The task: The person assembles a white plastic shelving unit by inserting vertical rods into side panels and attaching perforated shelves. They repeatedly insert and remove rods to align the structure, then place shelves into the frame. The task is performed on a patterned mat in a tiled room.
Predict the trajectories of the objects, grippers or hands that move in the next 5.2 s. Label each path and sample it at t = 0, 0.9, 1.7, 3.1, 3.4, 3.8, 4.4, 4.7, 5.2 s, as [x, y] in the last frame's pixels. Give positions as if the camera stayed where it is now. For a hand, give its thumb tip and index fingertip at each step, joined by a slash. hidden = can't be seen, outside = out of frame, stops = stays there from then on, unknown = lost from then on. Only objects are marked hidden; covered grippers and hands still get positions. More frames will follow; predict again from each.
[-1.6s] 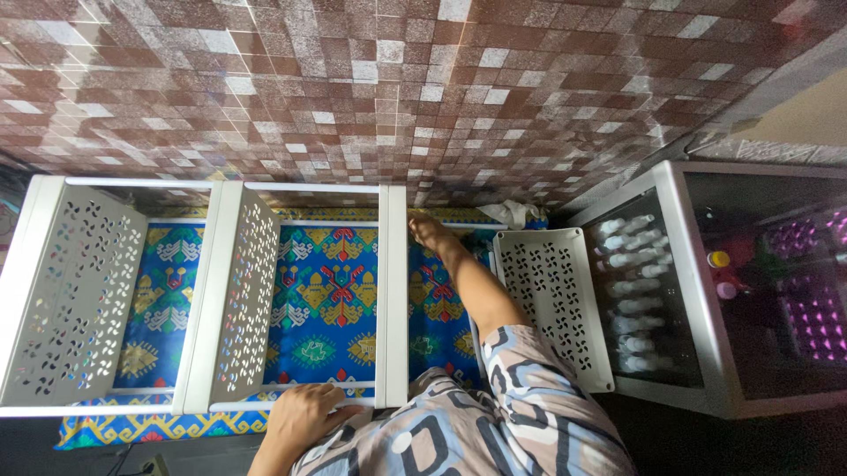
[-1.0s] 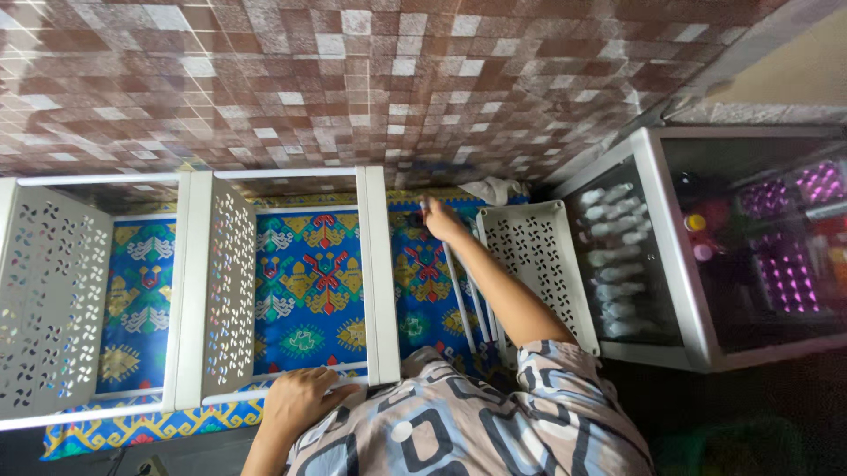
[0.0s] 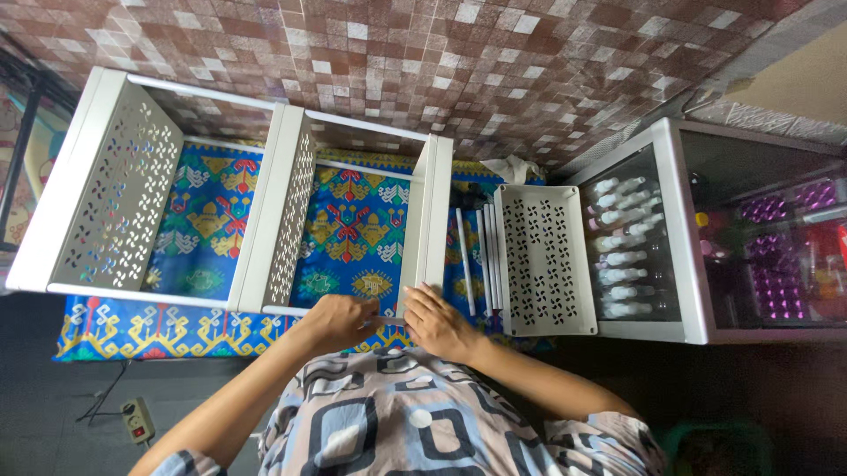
white plastic shelving unit: [258, 209] [237, 211] [245, 219] [249, 171] [234, 155] [226, 222] [224, 210] [226, 178] [226, 194]
white perforated shelf tray: [426, 225] [420, 227] [427, 226] [437, 200] [444, 174] [428, 235] [431, 233] [430, 232] [432, 244]
white perforated shelf tray: [278, 212] [259, 216] [268, 218] [272, 170] [247, 150] [238, 225] [236, 215] [239, 194] [242, 209]
left hand: [382, 323]/[372, 316] [383, 344]/[376, 330] [392, 348]/[386, 337] [433, 109]/[434, 87] [414, 175]/[418, 160] [392, 328]/[394, 308] [386, 324]/[387, 294] [418, 161]/[415, 144] [407, 171]/[405, 165]
right hand: [406, 329]/[407, 314] [409, 335]/[405, 325] [415, 343]/[408, 333] [441, 112]/[443, 98] [439, 179]/[452, 172] [415, 331]/[415, 314] [436, 317]/[426, 272] [423, 159]/[426, 151] [444, 189]/[436, 184]

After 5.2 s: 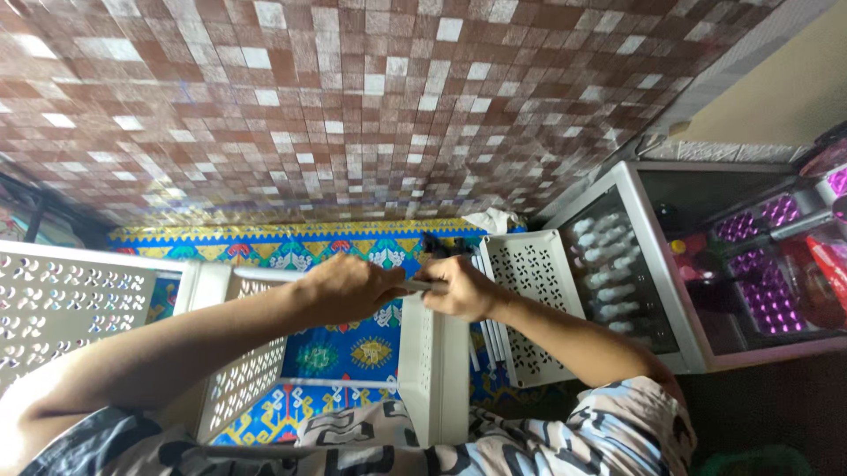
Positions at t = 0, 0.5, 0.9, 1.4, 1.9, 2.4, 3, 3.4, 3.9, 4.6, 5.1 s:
white plastic shelving unit: [218, 344] [180, 316] [234, 320] [234, 320] [234, 320] [234, 320] [234, 320] [234, 320] [234, 320] [192, 332] [185, 330]
white perforated shelf tray: [434, 360] [507, 354] [610, 418] [560, 410] [523, 415] [572, 430] [535, 388] [589, 363] [557, 324] stops
white perforated shelf tray: [236, 357] [232, 326] [260, 318] [260, 318] [260, 318] [260, 318] [260, 318] [260, 318] [260, 318] [259, 331] [257, 328]
white plastic rod: hidden [409, 238] [481, 234] [590, 210] [708, 401] outside outside [630, 384] [600, 318] [471, 338] [480, 333]
white plastic rod: hidden [294, 248] [334, 241] stops
left hand: [399, 294]/[395, 287] [382, 270]/[372, 253] [438, 308]/[453, 275] [542, 266]/[533, 238] [583, 345]/[585, 319] [657, 378]/[670, 350] [593, 311]/[602, 300] [622, 297]/[634, 263] [502, 360]/[508, 307] [241, 418]/[224, 387] [248, 402]/[228, 371]
right hand: [436, 300]/[427, 295] [571, 307]/[562, 310] [752, 444]/[733, 430] outside [648, 339]/[621, 349] [734, 405]/[713, 411] [839, 462]/[811, 449] [671, 418]/[671, 402] [630, 349]/[634, 341] [474, 381]/[469, 351] [484, 371]/[487, 342]

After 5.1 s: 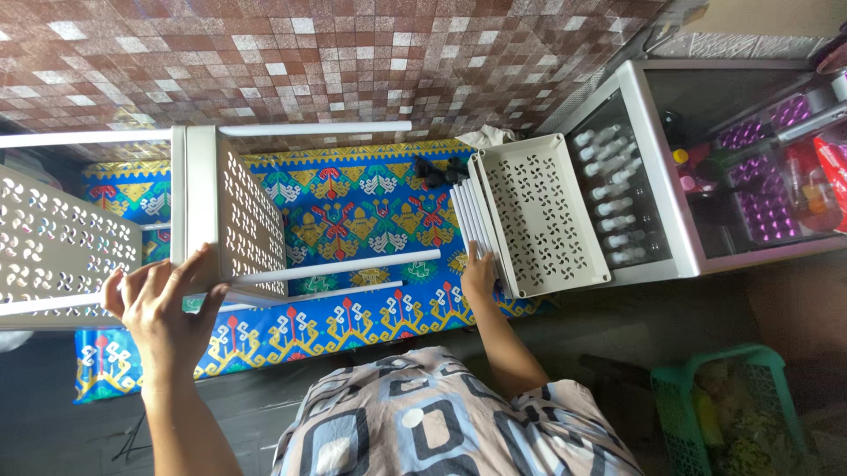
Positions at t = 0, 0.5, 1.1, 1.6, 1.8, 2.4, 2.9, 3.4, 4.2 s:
white plastic shelving unit: [159, 222] [162, 209] [173, 198] [181, 199] [172, 202] [171, 201] [166, 231] [118, 260] [118, 260]
white perforated shelf tray: [234, 218] [238, 199] [241, 196] [241, 198] [236, 198] [236, 194] [293, 220] [286, 228] [286, 228]
white plastic rod: [333, 267] [333, 267] [333, 267] [333, 267] [333, 267] [333, 267] [429, 261] [440, 192] hidden
black caster wheel: [453, 172] [444, 164] [431, 193] [435, 215] stops
left hand: [232, 282]/[206, 253] [226, 274]/[201, 236] [232, 270]/[203, 239] [227, 271]/[198, 241] [229, 275]/[201, 245] [241, 270]/[215, 237] [297, 282]/[297, 241] outside outside
right hand: [472, 263]/[476, 235] [447, 172]/[448, 138] [429, 214]/[430, 194] [446, 236]/[449, 213] [452, 228]/[454, 204] [470, 224]/[487, 207] [328, 277]/[329, 268] [433, 194]/[436, 183] [423, 190]/[435, 176]

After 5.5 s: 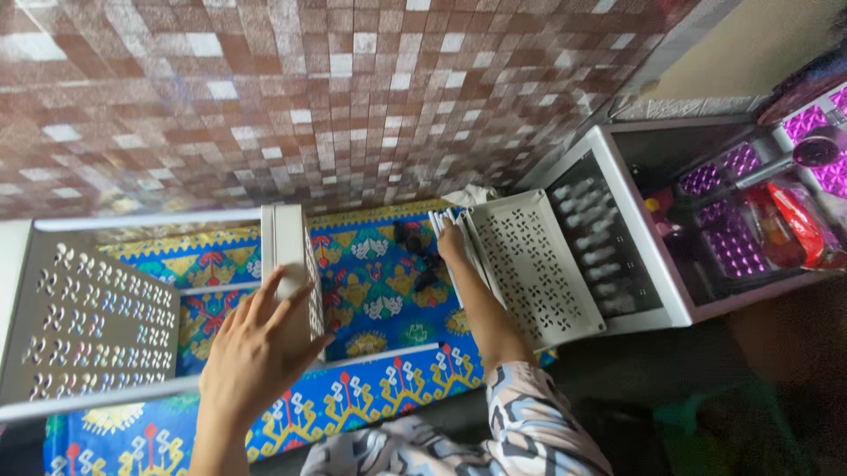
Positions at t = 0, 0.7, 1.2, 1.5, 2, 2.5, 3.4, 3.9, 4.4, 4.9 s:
white plastic shelving unit: [165, 311] [159, 331] [175, 338] [171, 333] [185, 349] [184, 369] outside outside outside outside
white perforated shelf tray: [294, 278] [307, 307] [324, 309] [319, 304] [329, 296] [321, 317] [308, 424] outside [319, 435] [355, 457]
white plastic rod: [380, 356] [392, 364] [414, 369] [399, 326] [459, 245] hidden hidden hidden hidden hidden
left hand: [331, 337]/[306, 282] outside [282, 385]/[243, 381] [283, 376]/[243, 377] [314, 364]/[283, 365] [195, 438]/[182, 422] outside outside outside [162, 407]/[159, 383]
right hand: [439, 220]/[439, 204] [362, 382]/[359, 362] [352, 381]/[354, 374] [392, 323]/[396, 324] [460, 242]/[457, 226] [349, 367]/[347, 340] outside outside outside/[305, 460] [322, 379]/[328, 365]

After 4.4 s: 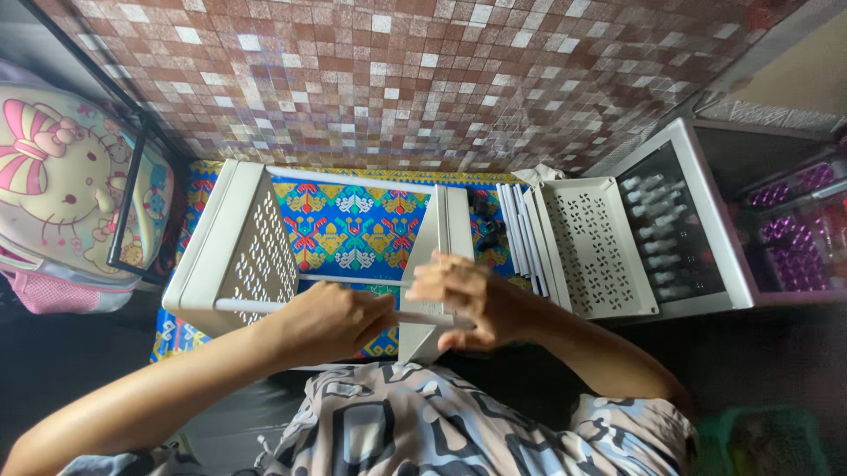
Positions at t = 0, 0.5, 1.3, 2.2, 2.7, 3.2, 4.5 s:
white plastic shelving unit: [331, 258] [334, 311] [345, 237] [324, 259] [318, 245] [333, 247] [345, 235]
white perforated shelf tray: [437, 264] [441, 313] [422, 235] [416, 246] [406, 242] [428, 238] [454, 242]
left hand: [392, 333]/[382, 319] [304, 239]/[300, 223] [377, 340]/[366, 330] [400, 359]/[382, 357] [375, 327]/[362, 306] [227, 257]/[230, 261] [395, 349]/[391, 332]
right hand: [437, 331]/[418, 286] [424, 249]/[426, 243] [407, 333]/[409, 325] [407, 359]/[404, 350] [413, 336]/[396, 309] [437, 222]/[445, 196] [438, 349]/[407, 323]

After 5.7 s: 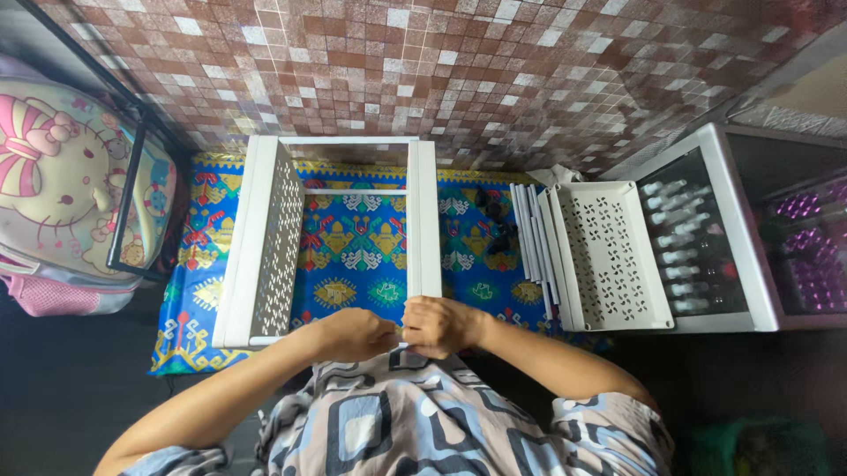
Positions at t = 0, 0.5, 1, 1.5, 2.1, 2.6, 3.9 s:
white plastic shelving unit: [333, 241] [247, 237] [256, 259] [277, 238] stops
white perforated shelf tray: [422, 231] [449, 261] [490, 266] [599, 320] [645, 309] [672, 275] [633, 259]
white plastic rod: [355, 192] [371, 172] [402, 176] [489, 205] [470, 180] [427, 177] [521, 320]
left hand: [394, 346]/[380, 342] [377, 376]/[367, 371] [403, 347]/[381, 351] [444, 316]/[440, 283] [531, 225]/[527, 213] [511, 182]/[485, 184] [551, 341]/[553, 323]
right hand: [409, 349]/[415, 337] [426, 371]/[422, 365] [497, 350]/[496, 349] [585, 437]/[617, 456] [623, 442]/[665, 463] [686, 377]/[707, 393] [486, 316]/[487, 292]

